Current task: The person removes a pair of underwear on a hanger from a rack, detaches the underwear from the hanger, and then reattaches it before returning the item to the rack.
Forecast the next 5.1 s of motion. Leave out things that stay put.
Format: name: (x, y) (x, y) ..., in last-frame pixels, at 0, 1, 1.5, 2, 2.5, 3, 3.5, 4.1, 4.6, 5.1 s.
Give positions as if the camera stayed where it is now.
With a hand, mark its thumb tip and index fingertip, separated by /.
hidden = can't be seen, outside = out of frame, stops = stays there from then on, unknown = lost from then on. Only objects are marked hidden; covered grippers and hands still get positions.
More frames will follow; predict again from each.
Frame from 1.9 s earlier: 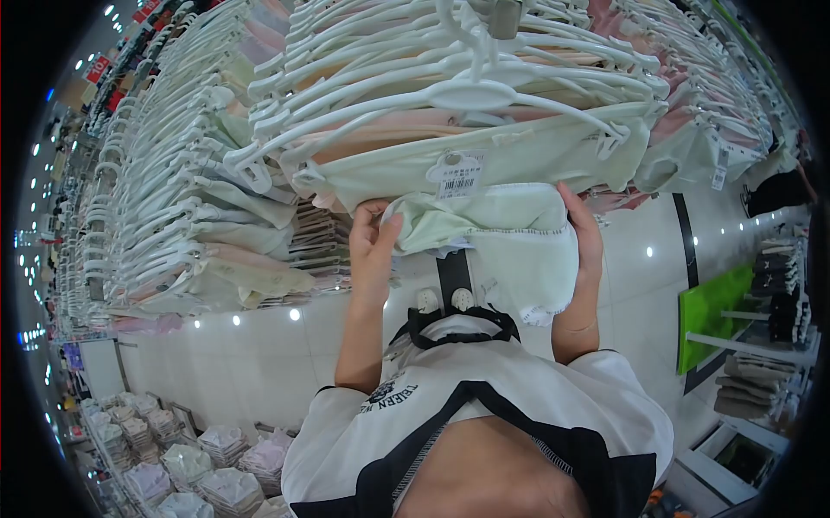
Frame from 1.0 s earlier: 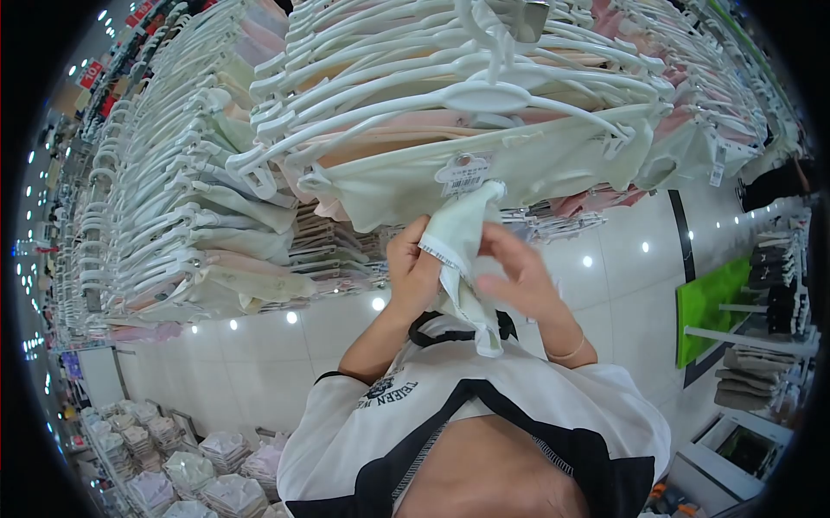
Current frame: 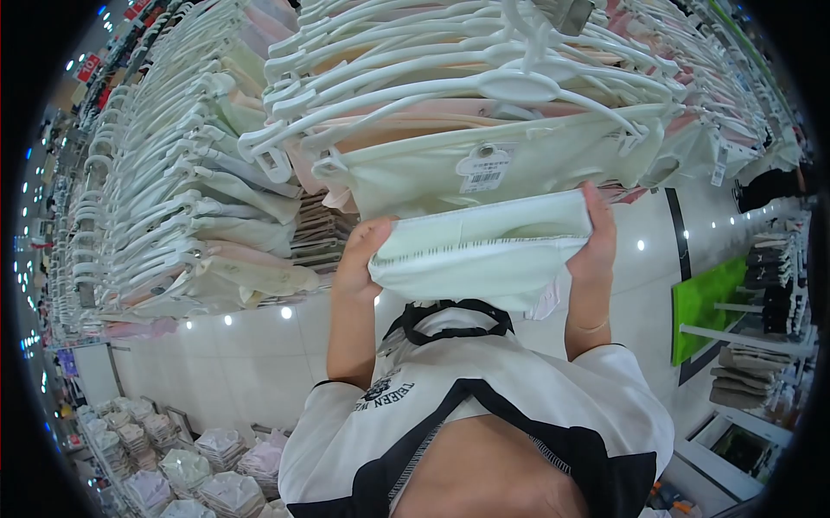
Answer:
pale green underwear: (480, 256) (399, 235) (379, 256) (419, 219) (451, 245) (487, 257) (467, 251) (444, 266) (434, 287) (484, 285)
left hand: (381, 223)/(401, 231) (363, 188)/(393, 175) (301, 202)/(327, 184) (303, 193)/(320, 176) (385, 257)/(405, 260) (356, 212)/(373, 221) (465, 277)/(456, 233) (391, 259)/(427, 250) (411, 261)/(433, 270) (411, 317)/(420, 300)
right hand: (590, 187)/(575, 193) (471, 277)/(484, 231) (462, 263)/(456, 247) (545, 217)/(536, 186) (553, 242)/(541, 203) (590, 259)/(593, 230) (497, 277)/(496, 227) (527, 239)/(524, 231) (484, 240)/(482, 242) (553, 230)/(543, 249)

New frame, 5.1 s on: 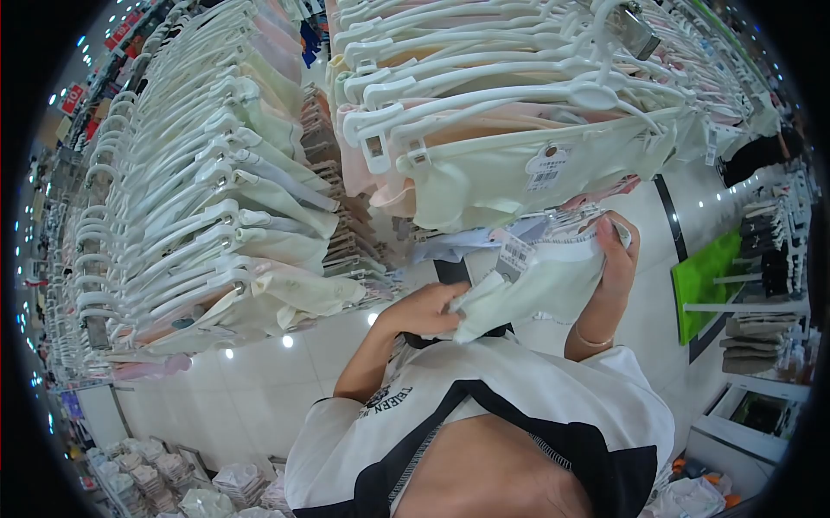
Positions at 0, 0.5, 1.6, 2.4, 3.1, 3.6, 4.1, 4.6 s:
pale green underwear: (538, 278) (508, 262) (539, 246) (573, 212) (589, 231) (611, 245) (602, 253) (599, 248)
white plastic clip hanger: (593, 97) (593, 97) (593, 97) (576, 103) (649, 182) (644, 214) (642, 220) (634, 217)
left hand: (462, 321)/(465, 304) (390, 266)/(399, 266) (358, 267)/(376, 260) (364, 255)/(376, 246) (406, 208)/(425, 210) (490, 189)/(512, 190) (483, 195)/(514, 199) (484, 218)/(508, 205)
right hand: (603, 218)/(596, 236) (636, 209)/(622, 208) (669, 164)/(658, 163) (689, 135)/(666, 134) (708, 206)/(689, 205) (702, 236)/(683, 230) (682, 233)/(663, 229) (671, 228)/(652, 220)

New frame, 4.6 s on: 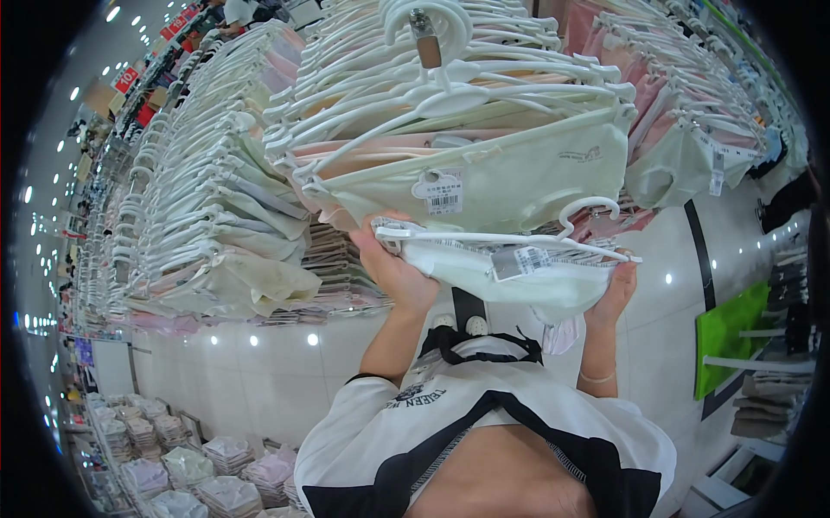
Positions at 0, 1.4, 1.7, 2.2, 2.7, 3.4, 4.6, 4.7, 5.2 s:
pale green underwear: (508, 275) (516, 295) (506, 307) (492, 306) (475, 292) (463, 280) (469, 284) stops
white plastic clip hanger: (552, 243) (533, 253) (528, 256) (518, 284) (513, 263) (529, 238) (552, 227) (551, 230) (541, 225)
left hand: (359, 233)/(394, 224) (506, 259)/(515, 246) (505, 268)/(521, 255) (501, 250)/(521, 235) (484, 244)/(465, 253) (480, 234)/(460, 232) (509, 235)/(487, 230) (511, 234)/(486, 228) (531, 220)/(494, 218)
right hand: (633, 264)/(613, 253) (517, 263)/(528, 251) (515, 260)/(510, 262) (519, 294)/(512, 279) (521, 265)/(509, 260) (525, 251)/(539, 240) (546, 242)/(563, 220) (545, 246)/(562, 221) (526, 241)/(544, 222)

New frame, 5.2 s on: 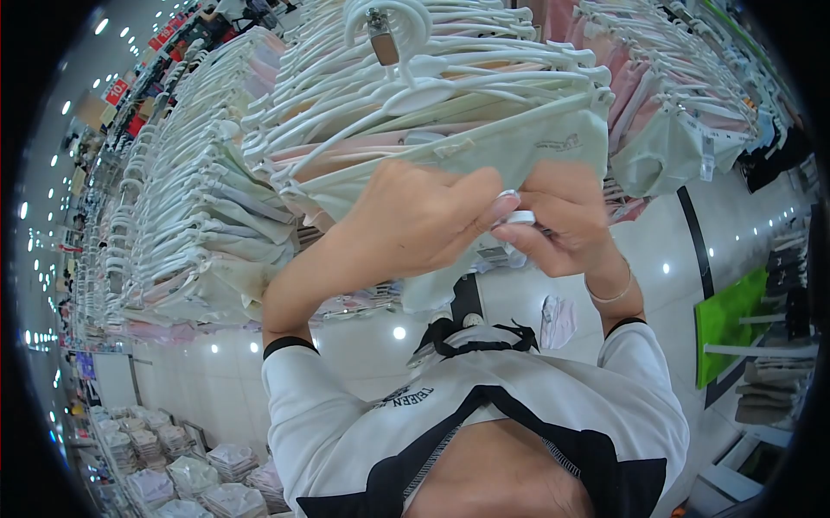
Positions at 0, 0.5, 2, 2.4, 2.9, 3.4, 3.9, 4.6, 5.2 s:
pale green underwear: (438, 282) (458, 279) (348, 293) (330, 298) (305, 322) (350, 326) (376, 332) (386, 384) (374, 387)
white plastic clip hanger: (520, 218) (504, 214) (420, 273) (405, 279) (344, 287) (339, 271) (352, 283) (394, 345) (364, 355)
left hand: (503, 211)/(464, 212) (491, 249)/(452, 231) (233, 247)/(262, 255) (215, 265)/(244, 281) (206, 279)/(229, 272) (237, 292)/(260, 290) (289, 298)/(299, 295) (395, 370)/(381, 347) (362, 364)/(356, 349)
right hand: (500, 233)/(519, 213) (502, 230)/(505, 217) (426, 268)/(410, 261) (439, 257)/(428, 264) (407, 329)/(409, 320) (487, 305)/(470, 293) (464, 313)/(461, 315) (383, 368)/(400, 358) (381, 386)/(392, 375)

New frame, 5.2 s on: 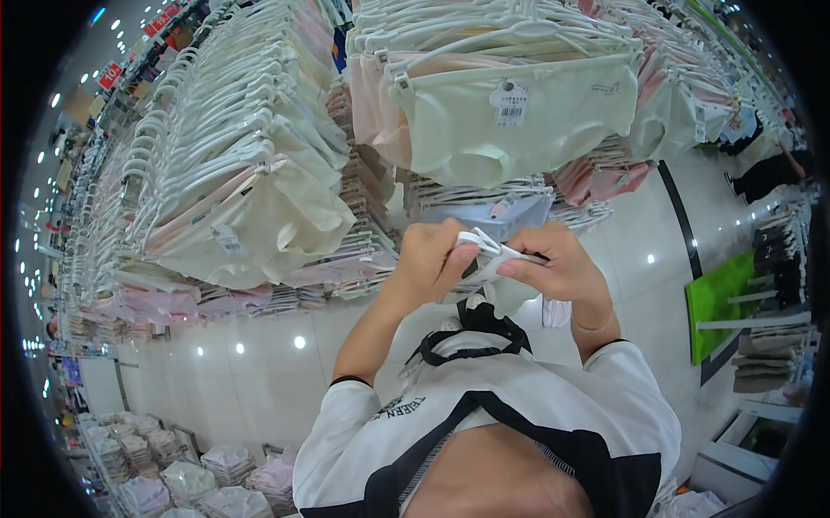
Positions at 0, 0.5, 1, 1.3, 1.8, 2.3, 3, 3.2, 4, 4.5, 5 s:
pale green underwear: (490, 278) (503, 284) (504, 281) (499, 278) (494, 276) (480, 295) (514, 271) (515, 245) (594, 291) (637, 198) (673, 155)
white plastic clip hanger: (480, 242) (475, 240) (479, 240) (472, 233) (471, 238) (480, 251) (492, 229) (569, 179) (588, 232) (641, 189) (663, 117)
left hand: (482, 248)/(464, 242) (469, 236)/(472, 232) (478, 246)/(471, 230) (466, 239)/(459, 227) (479, 249)/(466, 234) (496, 258)/(483, 251) (391, 271)/(387, 250) (373, 260)/(372, 232) (574, 204)/(578, 195) (599, 178)/(600, 170) (574, 169)/(568, 134)
right hand: (504, 271)/(507, 263) (520, 254)/(520, 246) (519, 249)/(516, 238) (513, 238)/(515, 228) (507, 242)/(507, 232) (495, 272)/(509, 244) (611, 219)/(599, 232) (670, 190)/(640, 198) (570, 184)/(553, 184) (681, 219)/(672, 212) (728, 165)/(728, 166)

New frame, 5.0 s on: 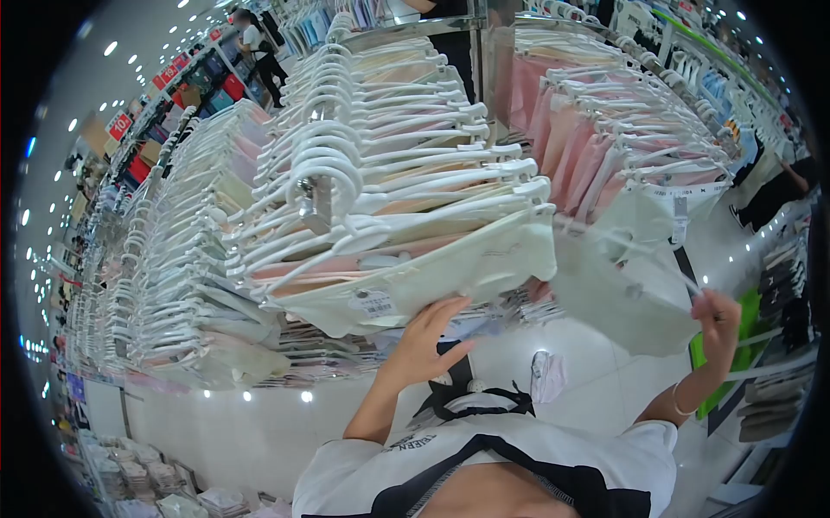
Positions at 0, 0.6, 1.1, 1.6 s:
pale green underwear: (622, 291) (577, 179) (544, 125) (543, 112)
white plastic clip hanger: (616, 240) (527, 72) (465, 61) (495, 28)
left hand: (468, 343)/(465, 304) (414, 352)/(417, 330) (377, 351)/(377, 337) (369, 352)/(367, 335)
right hand: (699, 297)/(700, 295) (615, 103)/(618, 92) (541, 52)/(552, 51) (570, 25)/(577, 19)

